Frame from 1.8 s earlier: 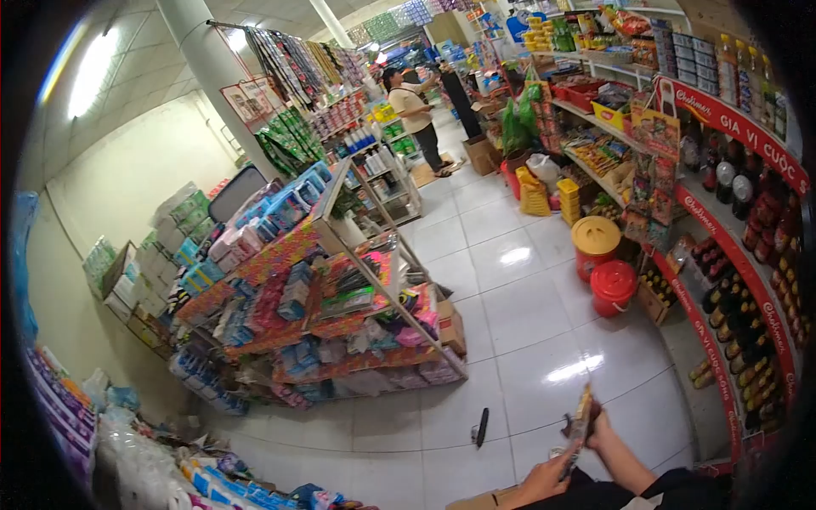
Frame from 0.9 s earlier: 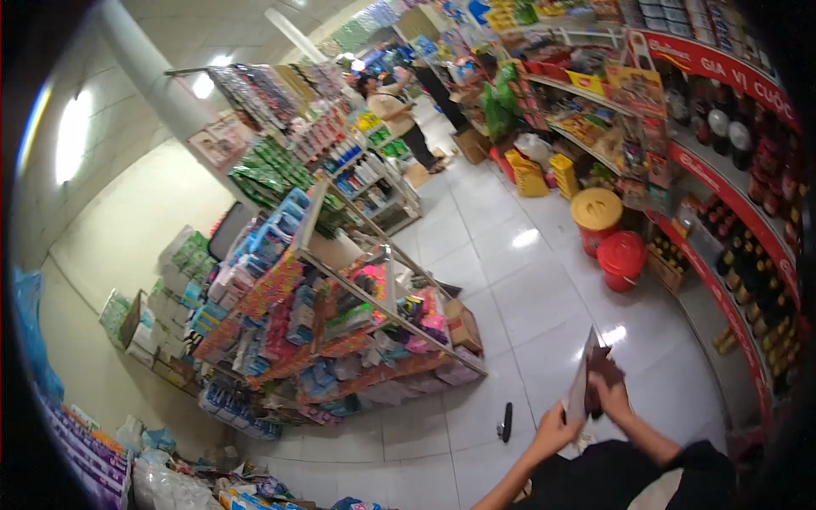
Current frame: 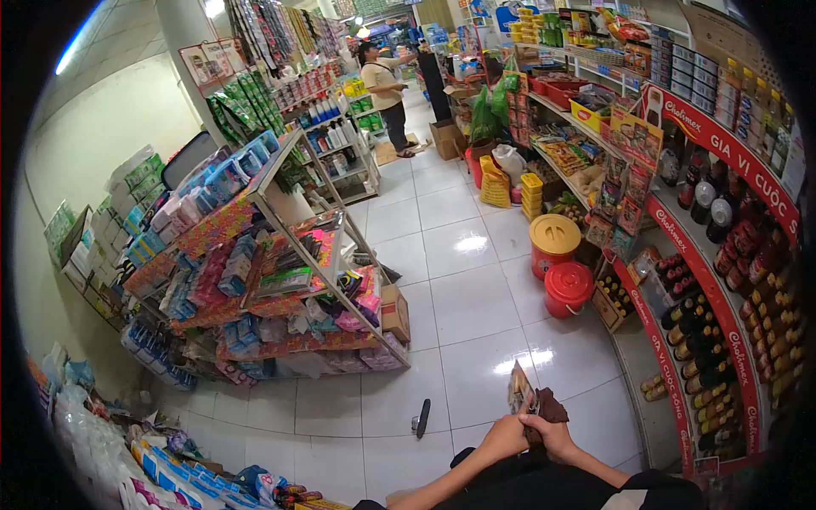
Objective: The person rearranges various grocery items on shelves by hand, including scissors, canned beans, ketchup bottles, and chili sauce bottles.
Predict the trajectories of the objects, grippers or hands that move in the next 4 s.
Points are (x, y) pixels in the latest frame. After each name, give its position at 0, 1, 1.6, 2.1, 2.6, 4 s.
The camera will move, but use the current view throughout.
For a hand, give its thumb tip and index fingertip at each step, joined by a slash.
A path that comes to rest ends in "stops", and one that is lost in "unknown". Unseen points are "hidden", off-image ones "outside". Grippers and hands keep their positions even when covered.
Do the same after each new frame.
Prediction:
packaged gold-handled scissors, orange and black card: (522, 398) (463, 429) (540, 359) (478, 288) (419, 190) (393, 187)
dark brown cloth: (547, 414) (552, 373) (570, 336) (504, 319) (432, 198) (430, 179)
left hand: (535, 434)/(527, 394) (403, 457)/(408, 423) (538, 394)/(537, 386) (480, 337)/(478, 329) (426, 216)/(425, 214) (344, 174)/(336, 167)
right hand: (526, 418)/(529, 410) (542, 387)/(529, 362) (569, 325)/(569, 301) (494, 325)/(497, 309) (426, 198)/(435, 189) (423, 175)/(424, 179)

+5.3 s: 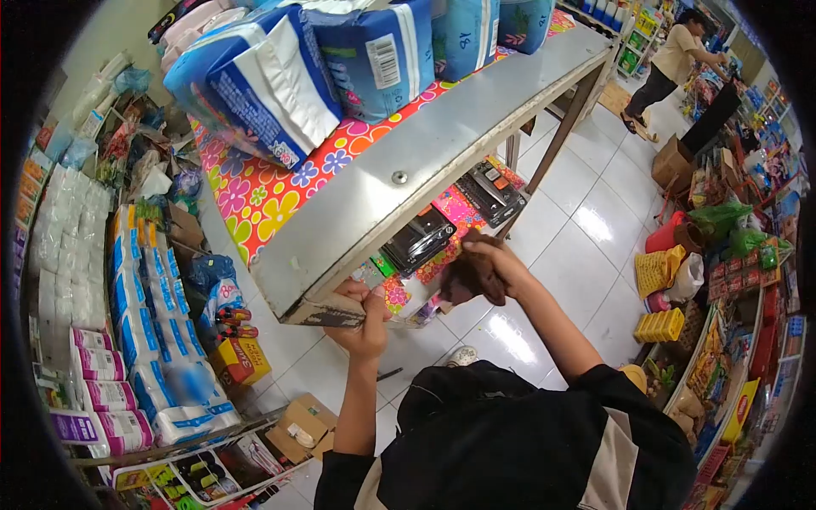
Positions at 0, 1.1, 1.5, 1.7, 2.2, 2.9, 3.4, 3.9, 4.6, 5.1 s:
packaged orange-handled scissors, white-backed card: (485, 189) (494, 199) (560, 265) (598, 298) (644, 329) (683, 393) (657, 359) (631, 362) (618, 336) (606, 303)
dark brown cloth: (471, 274) (522, 258) (572, 339) (596, 375) (645, 383) (647, 437) (639, 422) (632, 381) (619, 380) (617, 345)
left hand: (377, 290)/(356, 286) (371, 344)/(376, 347) (501, 326)/(505, 320) (549, 296)/(550, 294) (627, 320)/(632, 301) (671, 405)/(684, 374) (639, 347)/(669, 347) (630, 338)/(640, 374) (608, 332)/(605, 323) (590, 298)/(592, 286)
right hand: (472, 242)/(467, 242) (525, 233)/(522, 234) (579, 315)/(575, 303) (605, 352)/(603, 341) (621, 412)/(635, 391) (618, 457)/(641, 442) (628, 439)/(635, 429) (630, 369)/(621, 366) (631, 355)/(623, 355) (627, 315)/(616, 314)

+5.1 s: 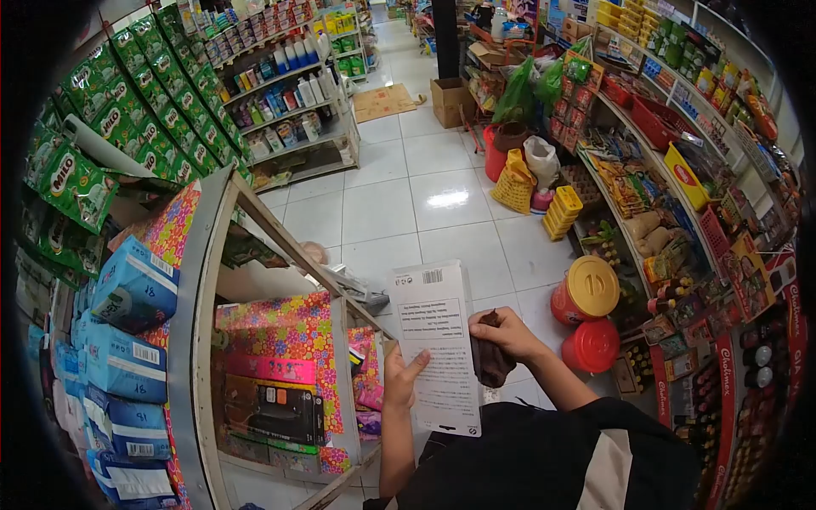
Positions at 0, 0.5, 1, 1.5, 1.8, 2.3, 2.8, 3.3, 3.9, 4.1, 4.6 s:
packaged orange-handled scissors, white-backed card: (437, 349) (439, 365) (443, 367) (448, 367) (460, 373) (449, 375) (454, 367) (460, 365) (472, 363) (476, 355) (466, 367)
dark brown cloth: (491, 353) (498, 365) (501, 368) (505, 364) (512, 370) (502, 372) (497, 351) (508, 359) stops
left hand: (428, 351)/(424, 336) (438, 368)/(426, 356) (442, 372)/(431, 359) (446, 370)/(433, 360) (458, 376)/(442, 371) (447, 380)/(433, 372) (454, 371)/(441, 362) (461, 369)/(445, 362) (470, 378)/(451, 374) stops
right hand: (470, 328)/(465, 332) (479, 343)/(474, 345) (483, 346)/(478, 343) (487, 342)/(483, 338) (496, 346)/(491, 342) (482, 351)/(479, 349) (491, 344)/(490, 334) (501, 341)/(503, 329) (499, 346)/(503, 327) (497, 342)/(500, 325) (489, 339)/(500, 339)

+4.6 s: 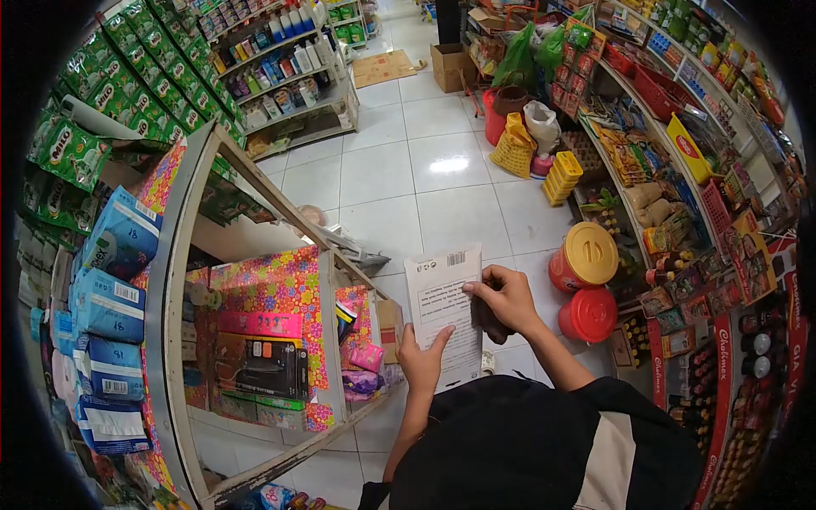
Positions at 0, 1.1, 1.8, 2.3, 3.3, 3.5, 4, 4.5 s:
packaged orange-handled scissors, white-backed card: (446, 317) (456, 334) (442, 329) (450, 325) (432, 329) (427, 335) (448, 295) (450, 300)
dark brown cloth: (491, 315) (501, 333) (489, 329) (491, 333) (470, 351) (463, 356) (491, 322) (502, 316)
left hand: (448, 327)/(428, 325) (422, 326)/(426, 321) (407, 320)/(404, 310) (427, 306)/(419, 303) (409, 284)/(402, 297) (405, 287)/(395, 301) (400, 325)/(388, 310) (379, 348)/(385, 334)
right hand: (470, 288)/(482, 289) (479, 310)/(474, 301) (463, 310)/(458, 303) (472, 309)/(472, 302) (452, 322)/(455, 314) (447, 327)/(449, 321) (487, 280)/(484, 274) (493, 276)/(486, 272)

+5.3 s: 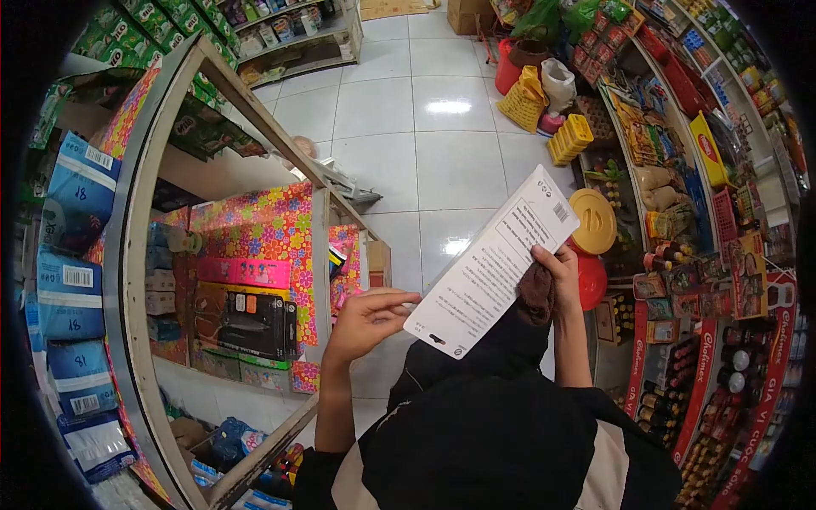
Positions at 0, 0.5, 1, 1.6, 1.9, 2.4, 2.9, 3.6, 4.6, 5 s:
packaged orange-handled scissors, white-backed card: (492, 264) (482, 260) (482, 258) (525, 260) (518, 266) (485, 231) (485, 240) (481, 233) (488, 242) (511, 244)
dark brown cloth: (535, 292) (525, 292) (518, 295) (550, 297) (553, 298) (545, 324) (532, 345) (532, 340) (507, 312) (515, 313)
left hand: (405, 318)/(414, 294) (398, 301)/(404, 291) (403, 280)/(396, 286) (464, 288)/(461, 276) (489, 300)/(490, 292) (470, 264)/(472, 255) (487, 298)/(480, 269) (490, 290)/(484, 272) (490, 294)/(477, 280) (498, 297)/(481, 280)
right hand: (538, 248)/(531, 240) (524, 245)/(521, 235) (519, 248)/(515, 240) (557, 252)/(555, 243) (552, 253)/(547, 243) (545, 288)/(536, 287) (524, 311)/(516, 303) (525, 300)/(522, 290) (506, 291)/(508, 276) (518, 276)/(517, 276)

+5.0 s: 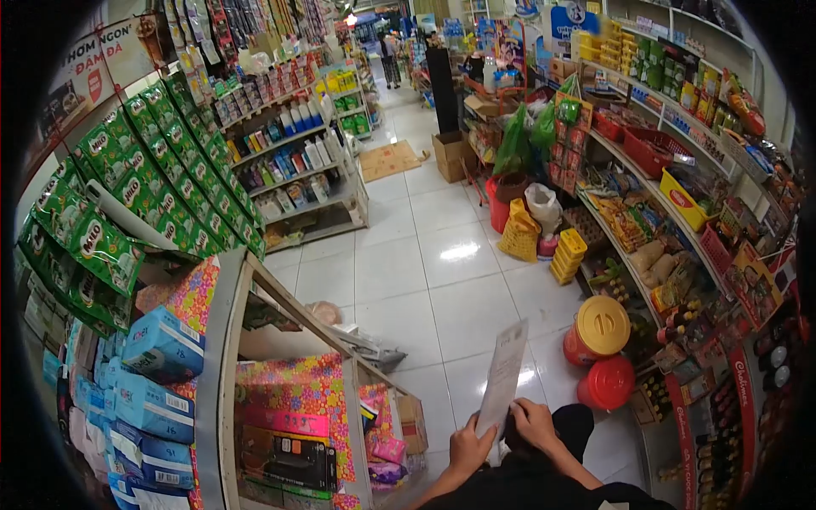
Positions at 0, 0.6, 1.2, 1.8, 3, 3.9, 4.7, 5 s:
packaged orange-handled scissors, white-backed card: (502, 382) (444, 402) (445, 400) (444, 387) (394, 367) (488, 399) (517, 387) (466, 367)
dark brown cloth: (516, 433) hidden hidden (464, 414) (432, 462) hidden (535, 376) (484, 413)
left hand: (497, 425)/(483, 415) (460, 427)/(453, 417) (453, 438)/(444, 424) (455, 431)/(445, 417) (419, 424)/(409, 412) (487, 465)/(450, 431) (499, 457)/(493, 432) (481, 431)/(467, 402)

